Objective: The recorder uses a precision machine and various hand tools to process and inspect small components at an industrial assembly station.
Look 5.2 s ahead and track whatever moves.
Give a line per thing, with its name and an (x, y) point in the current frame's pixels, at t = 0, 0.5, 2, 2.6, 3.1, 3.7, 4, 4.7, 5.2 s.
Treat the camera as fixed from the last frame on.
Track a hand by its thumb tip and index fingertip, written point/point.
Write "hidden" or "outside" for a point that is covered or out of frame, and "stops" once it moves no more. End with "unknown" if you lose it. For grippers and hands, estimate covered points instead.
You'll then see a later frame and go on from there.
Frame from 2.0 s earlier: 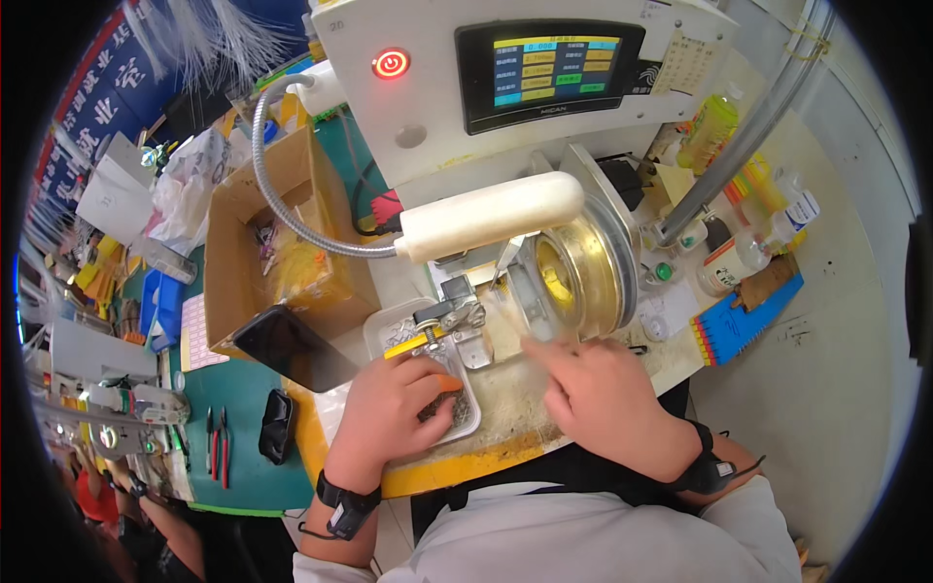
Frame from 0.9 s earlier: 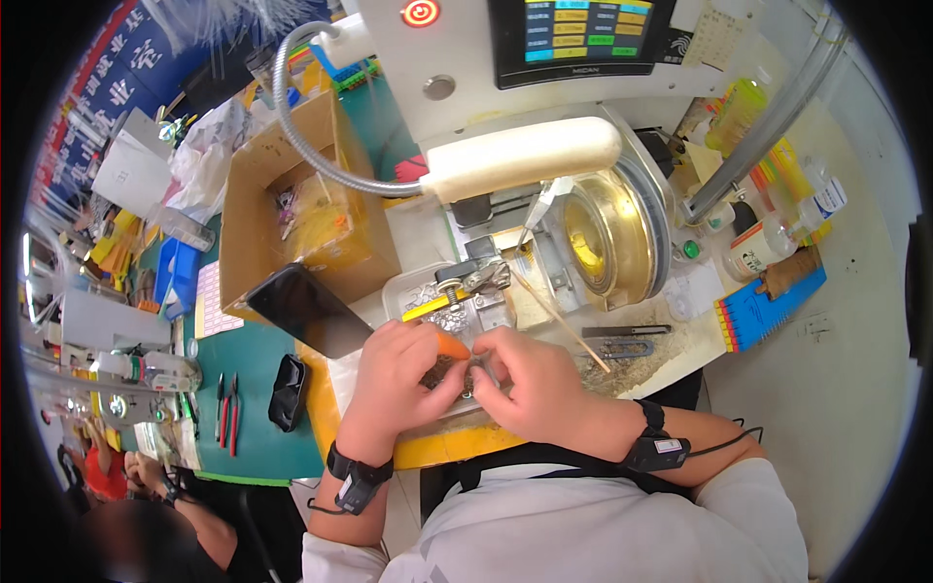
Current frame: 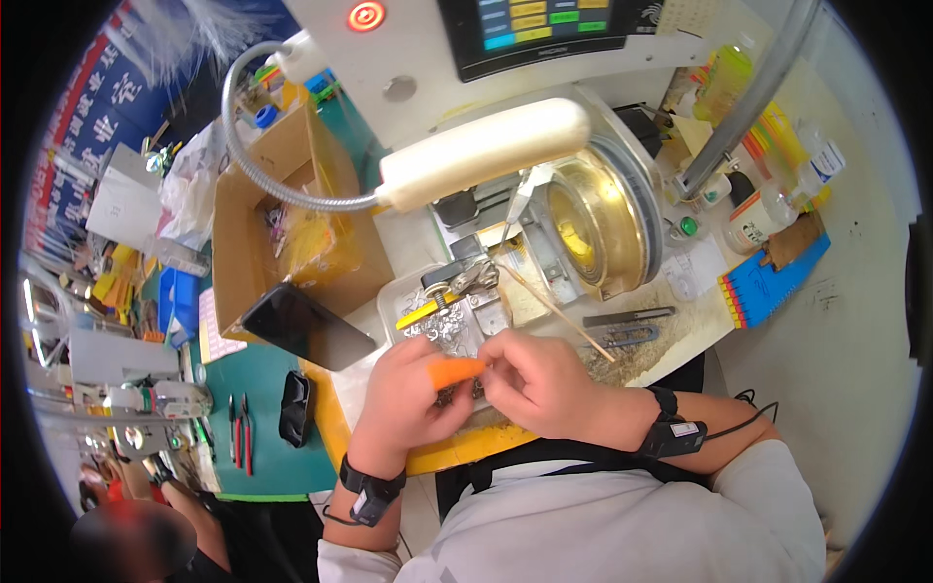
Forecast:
left hand: (464, 382)/(475, 366) (483, 383)/(498, 366) (458, 306)/(452, 268) (426, 316)/(378, 261) (436, 320)/(401, 254) (541, 335)/(506, 250) (528, 244)/(556, 226) (501, 336)/(498, 325) (415, 307)/(413, 298)
right hand: (486, 375)/(490, 363) (477, 371)/(480, 355) (479, 273)/(479, 270) (710, 242)/(704, 225) (801, 169)/(805, 149) (636, 218)/(623, 218) (571, 233)/(546, 230) (648, 177)/(648, 174) (650, 186)/(663, 193)

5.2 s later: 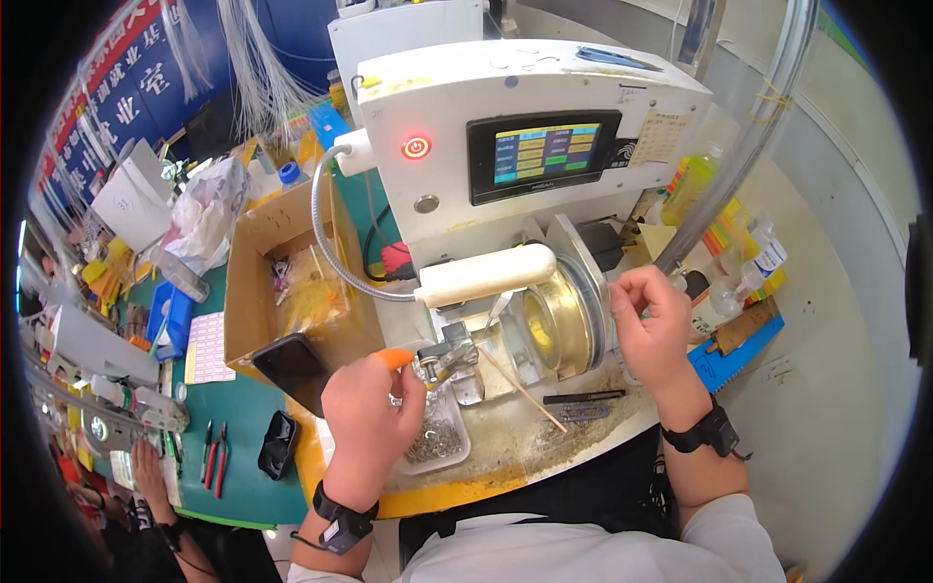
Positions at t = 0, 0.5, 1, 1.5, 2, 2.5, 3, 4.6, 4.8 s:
left hand: (405, 370)/(406, 362) (429, 381)/(423, 374) (407, 379)/(405, 377) (400, 378)/(402, 378) (405, 386)/(407, 375) (419, 387)/(413, 336) (462, 330)/(481, 343) (467, 436)/(481, 424) (446, 335)/(449, 308)
right hand: (609, 287)/(620, 293) (660, 264)/(665, 274) (695, 261)/(702, 271) (685, 274)/(691, 278) (691, 273)/(695, 276) (591, 479)/(586, 468) (546, 497)/(542, 497) (486, 356)/(483, 360) (489, 363)/(489, 362)

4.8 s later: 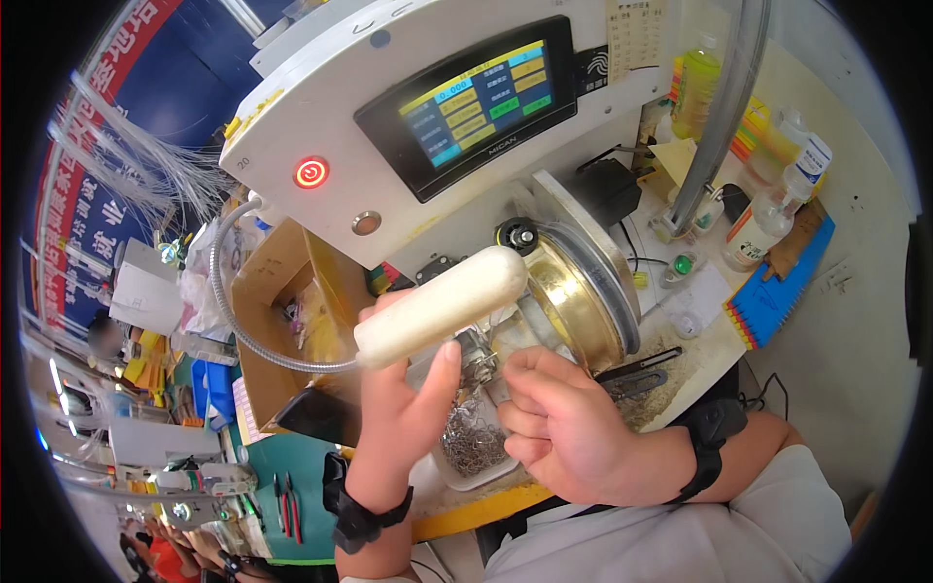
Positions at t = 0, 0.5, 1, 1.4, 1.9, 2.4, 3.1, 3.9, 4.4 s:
thin wooden stick: (562, 381) (562, 381) (562, 381) (562, 381) (562, 381) (584, 400) (573, 399) (570, 383) (549, 379)
left hand: (456, 350)/(450, 320) (480, 345)/(482, 318) (455, 371)/(445, 356) (507, 409)/(514, 398) (518, 423)/(525, 419) stops
right hand: (511, 369)/(511, 369) (492, 335)/(483, 330) (516, 356)/(502, 354) (542, 434)/(542, 447) (578, 440)/(574, 415) (604, 414)/(593, 404) (648, 445)/(642, 436) (614, 408)/(597, 400) (657, 364)/(655, 314)

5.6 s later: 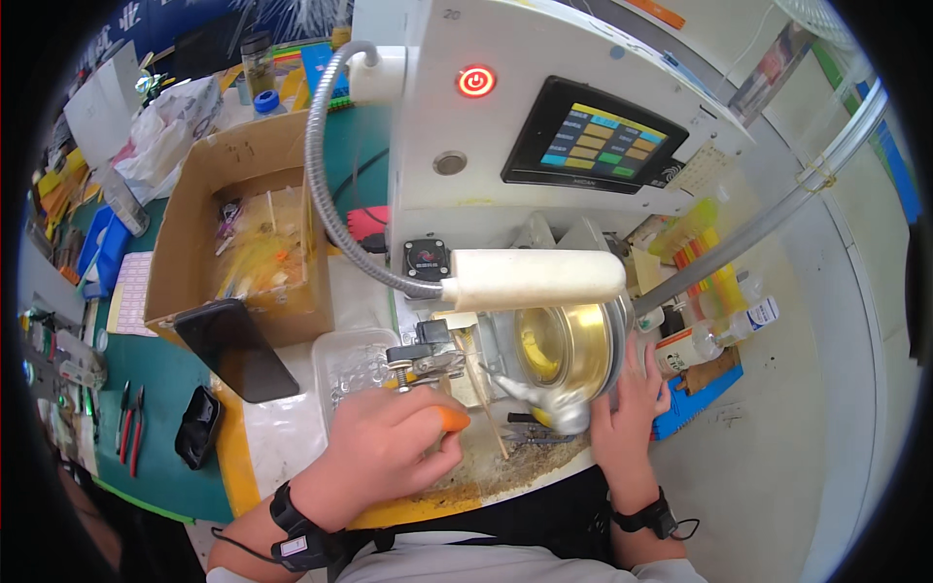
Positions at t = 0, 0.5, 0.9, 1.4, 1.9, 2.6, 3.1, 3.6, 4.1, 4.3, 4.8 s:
left hand: (443, 431)/(448, 429) (444, 434)/(446, 429) (381, 357)/(387, 341) (356, 352)/(356, 345) (364, 355)/(360, 348) (366, 355)/(360, 344) (357, 377)/(362, 354) (363, 405)/(379, 385) (387, 388)/(400, 336) (406, 370)/(421, 330) (430, 380)/(441, 378)
right hand: (596, 391)/(619, 344) (585, 395)/(612, 348) (581, 398)/(597, 357) (579, 398)/(591, 363) (585, 408)/(591, 387) (540, 439)/(550, 429) (532, 447)/(550, 433) (530, 451)/(549, 434) (552, 447)/(541, 439) (545, 449)/(544, 433) (541, 456)/(544, 427)

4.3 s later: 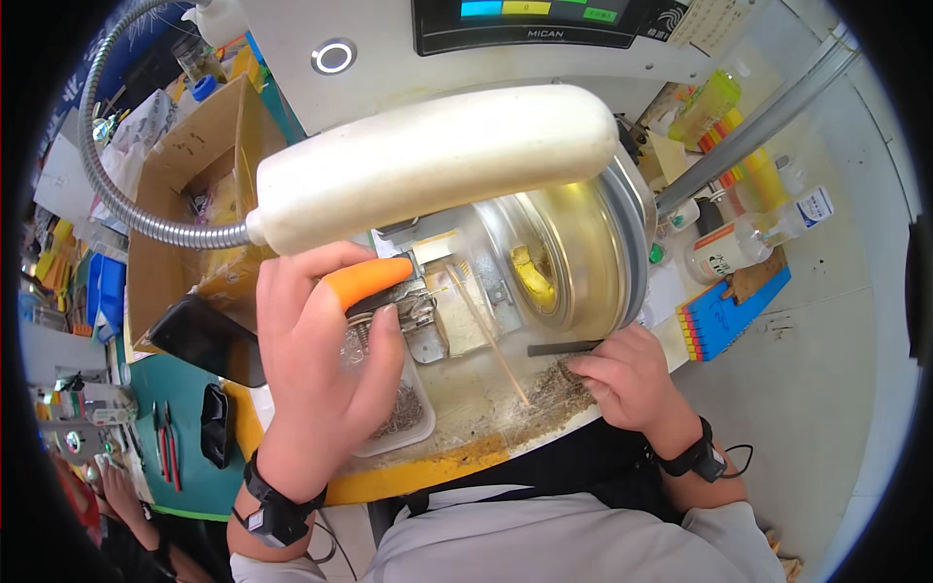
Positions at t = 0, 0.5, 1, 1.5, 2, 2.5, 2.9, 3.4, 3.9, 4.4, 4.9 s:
dark metal thread snips: (574, 372) (577, 371) (622, 358) (497, 349) (495, 344) (497, 345) (498, 348) (488, 339) (510, 430) (593, 354) (568, 362)
left hand: (379, 325)/(382, 274) (392, 339)/(403, 335) (423, 308)/(410, 342) (436, 305)/(440, 316) (436, 305)/(436, 318) (436, 311)/(422, 322) (438, 315)/(425, 320) (438, 319)/(442, 304) (399, 283)/(425, 269) (180, 176)/(195, 154) (184, 217)/(167, 152)
right hand: (577, 383)/(574, 366) (573, 392)/(573, 359) (622, 388)/(610, 365) (479, 350)/(517, 337) (469, 334)/(510, 341) (470, 333)/(509, 340) (469, 335)/(511, 341) (468, 337)/(506, 337) (478, 417)/(496, 396) (581, 358)/(601, 344) (561, 368)/(575, 353)

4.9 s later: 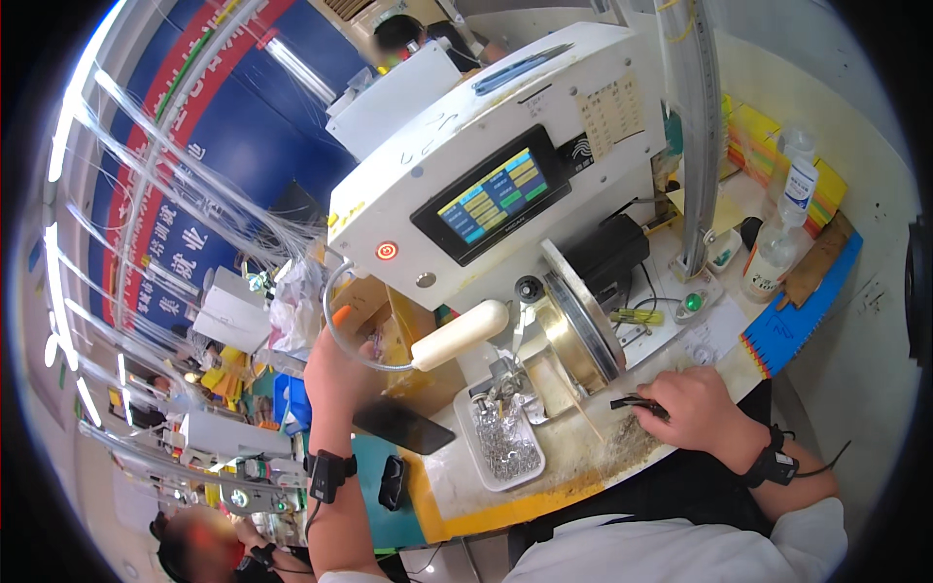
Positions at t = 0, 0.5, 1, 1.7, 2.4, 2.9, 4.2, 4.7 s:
left hand: (367, 350)/(343, 312) (367, 349)/(355, 322) (354, 356)/(340, 322) (406, 379)/(396, 346) (522, 399)/(510, 362) (514, 401)/(511, 364) (538, 419)/(531, 416) (544, 426)/(540, 422)
right hand: (642, 411)/(650, 397) (641, 407)/(648, 393) (642, 407)/(649, 393) (641, 412)/(648, 406) (520, 378)/(520, 374) (525, 373)/(523, 378) (568, 454)/(569, 423) (594, 418)/(589, 401)

